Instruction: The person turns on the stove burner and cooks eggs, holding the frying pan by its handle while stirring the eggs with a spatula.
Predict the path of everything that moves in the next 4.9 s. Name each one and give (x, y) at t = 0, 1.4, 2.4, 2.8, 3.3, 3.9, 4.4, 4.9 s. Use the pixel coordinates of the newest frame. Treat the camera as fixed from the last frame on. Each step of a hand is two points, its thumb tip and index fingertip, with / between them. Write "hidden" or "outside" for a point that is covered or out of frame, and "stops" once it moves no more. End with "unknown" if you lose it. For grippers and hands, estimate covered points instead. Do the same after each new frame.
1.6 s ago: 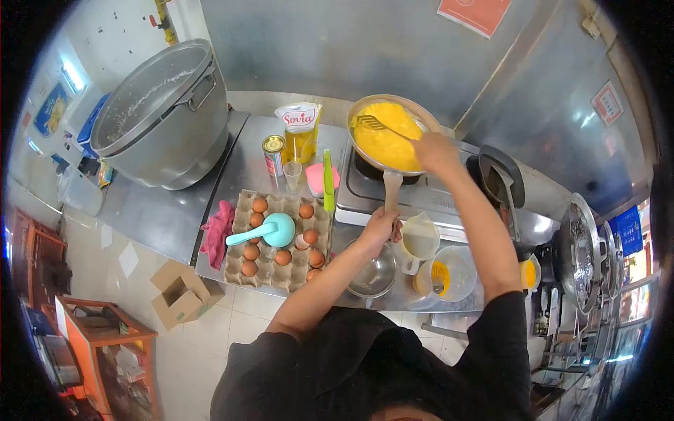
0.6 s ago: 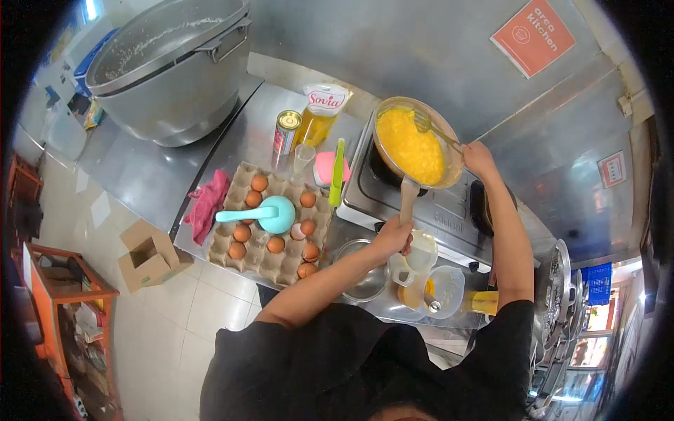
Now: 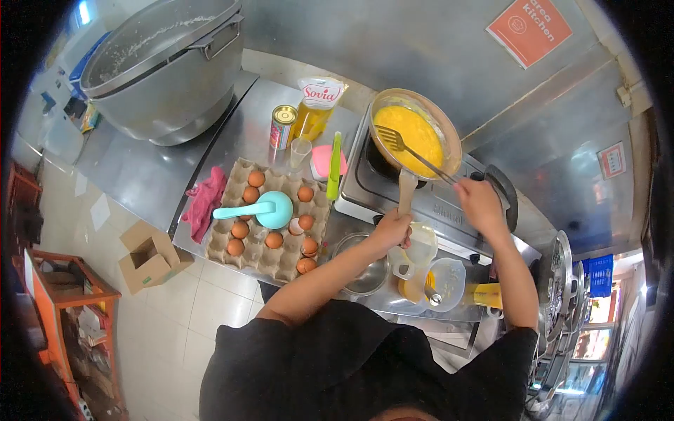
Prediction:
beige frying pan: (415, 135) (416, 134) (412, 131) (414, 131) (417, 132) (435, 137) (440, 137) (426, 129)
slotted metal spatula: (417, 157) (446, 130) (436, 128) (427, 125) (404, 130) (461, 191) (481, 165) (453, 144)
right hand: (458, 183)/(463, 190) (471, 153)/(472, 159) (450, 153)/(452, 158) (437, 155)/(437, 159) (425, 160)/(426, 166) (485, 213)/(486, 218) (505, 187)/(505, 191) (479, 173)/(481, 181)

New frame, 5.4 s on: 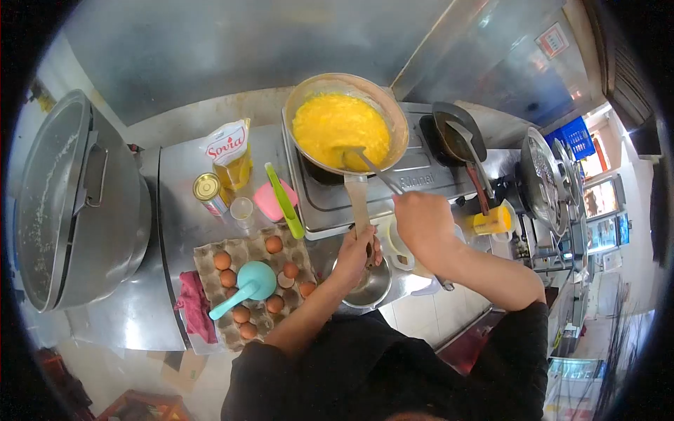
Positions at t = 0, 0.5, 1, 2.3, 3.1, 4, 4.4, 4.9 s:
slotted metal spatula: (374, 168) (392, 133) (408, 136) (389, 180) (411, 131) (393, 153) (390, 147) (379, 167)
right hand: (402, 204)/(409, 211) (450, 152)/(464, 157) (452, 153)/(466, 154) (426, 204)/(442, 212) (443, 156)/(446, 172) (420, 186)/(427, 188) (414, 185)/(421, 187) (413, 193)/(421, 192)

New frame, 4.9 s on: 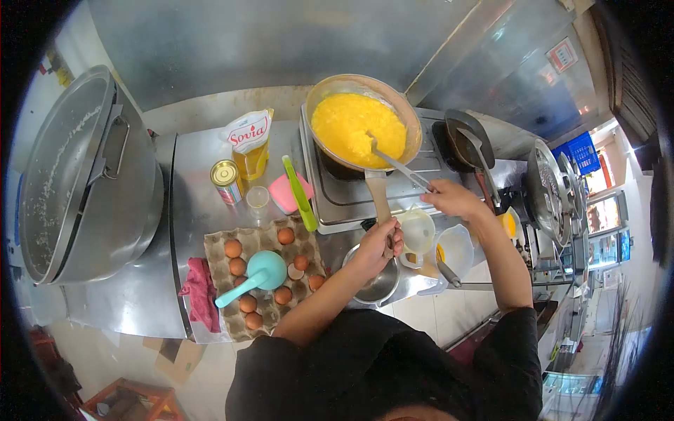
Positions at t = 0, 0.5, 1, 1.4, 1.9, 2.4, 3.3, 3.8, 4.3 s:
slotted metal spatula: (396, 164) (395, 151) (391, 160) (393, 163) (398, 143) (388, 157) (392, 156) (390, 155) (391, 147)
right hand: (427, 191)/(434, 191) (428, 182)/(434, 189) (423, 188)/(428, 192) (424, 191)/(430, 193) (422, 183)/(425, 183) (426, 185)/(427, 184) (426, 183)/(431, 183) (419, 183)/(419, 181) (417, 183)/(420, 182)

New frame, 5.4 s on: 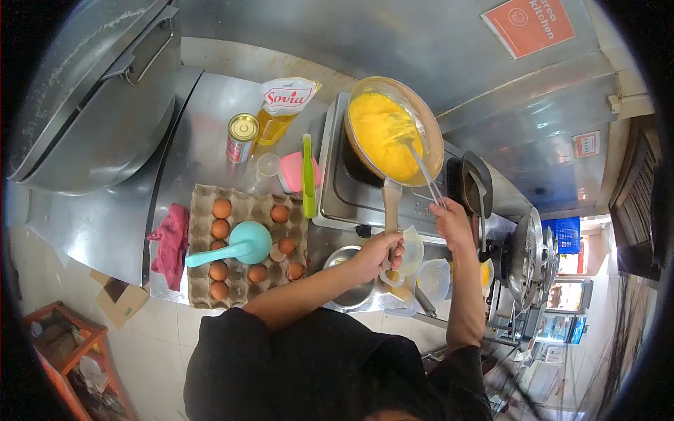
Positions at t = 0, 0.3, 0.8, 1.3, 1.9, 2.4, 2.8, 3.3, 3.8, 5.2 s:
slotted metal spatula: (420, 165) (419, 164) (408, 167) (411, 175) (413, 167) (413, 169) (414, 171) (410, 172) stops

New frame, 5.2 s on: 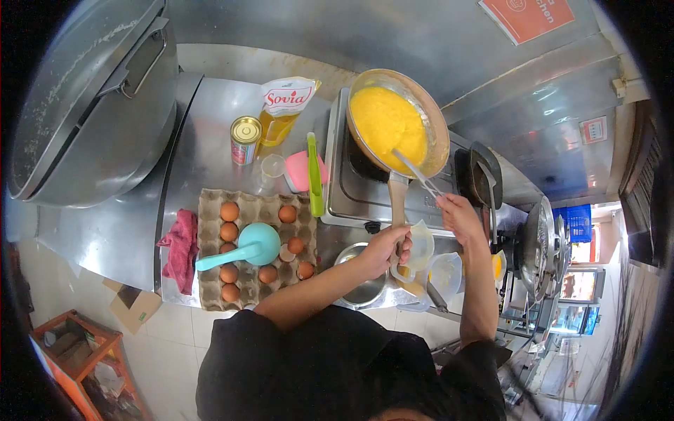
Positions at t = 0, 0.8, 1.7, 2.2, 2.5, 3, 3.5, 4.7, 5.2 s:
beige frying pan: (398, 125) (396, 124) (394, 127) (393, 128) (393, 127) (394, 127) (396, 128) (444, 146) (439, 144)
slotted metal spatula: (413, 169) (417, 171) (436, 162) (424, 165) (421, 160) (417, 160) (413, 173) (455, 149) (494, 185)
right hand: (443, 192)/(443, 199) (447, 195)/(447, 203) (455, 192)/(457, 199) (450, 193)/(451, 200) (448, 194)/(449, 202) (443, 191)/(443, 198) (441, 198)/(442, 208) (469, 178)/(468, 178) (510, 200)/(508, 199)

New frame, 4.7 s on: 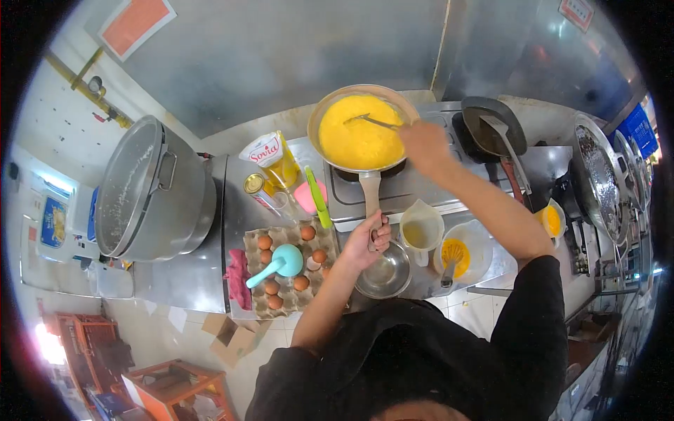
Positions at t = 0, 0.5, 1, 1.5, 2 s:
slotted metal spatula: (379, 123) (411, 132) (389, 117) (391, 130) (379, 155)
right hand: (411, 139)/(414, 140) (439, 137)/(441, 137) (426, 123)/(433, 121) (421, 140)/(428, 142) (416, 156)/(420, 154)

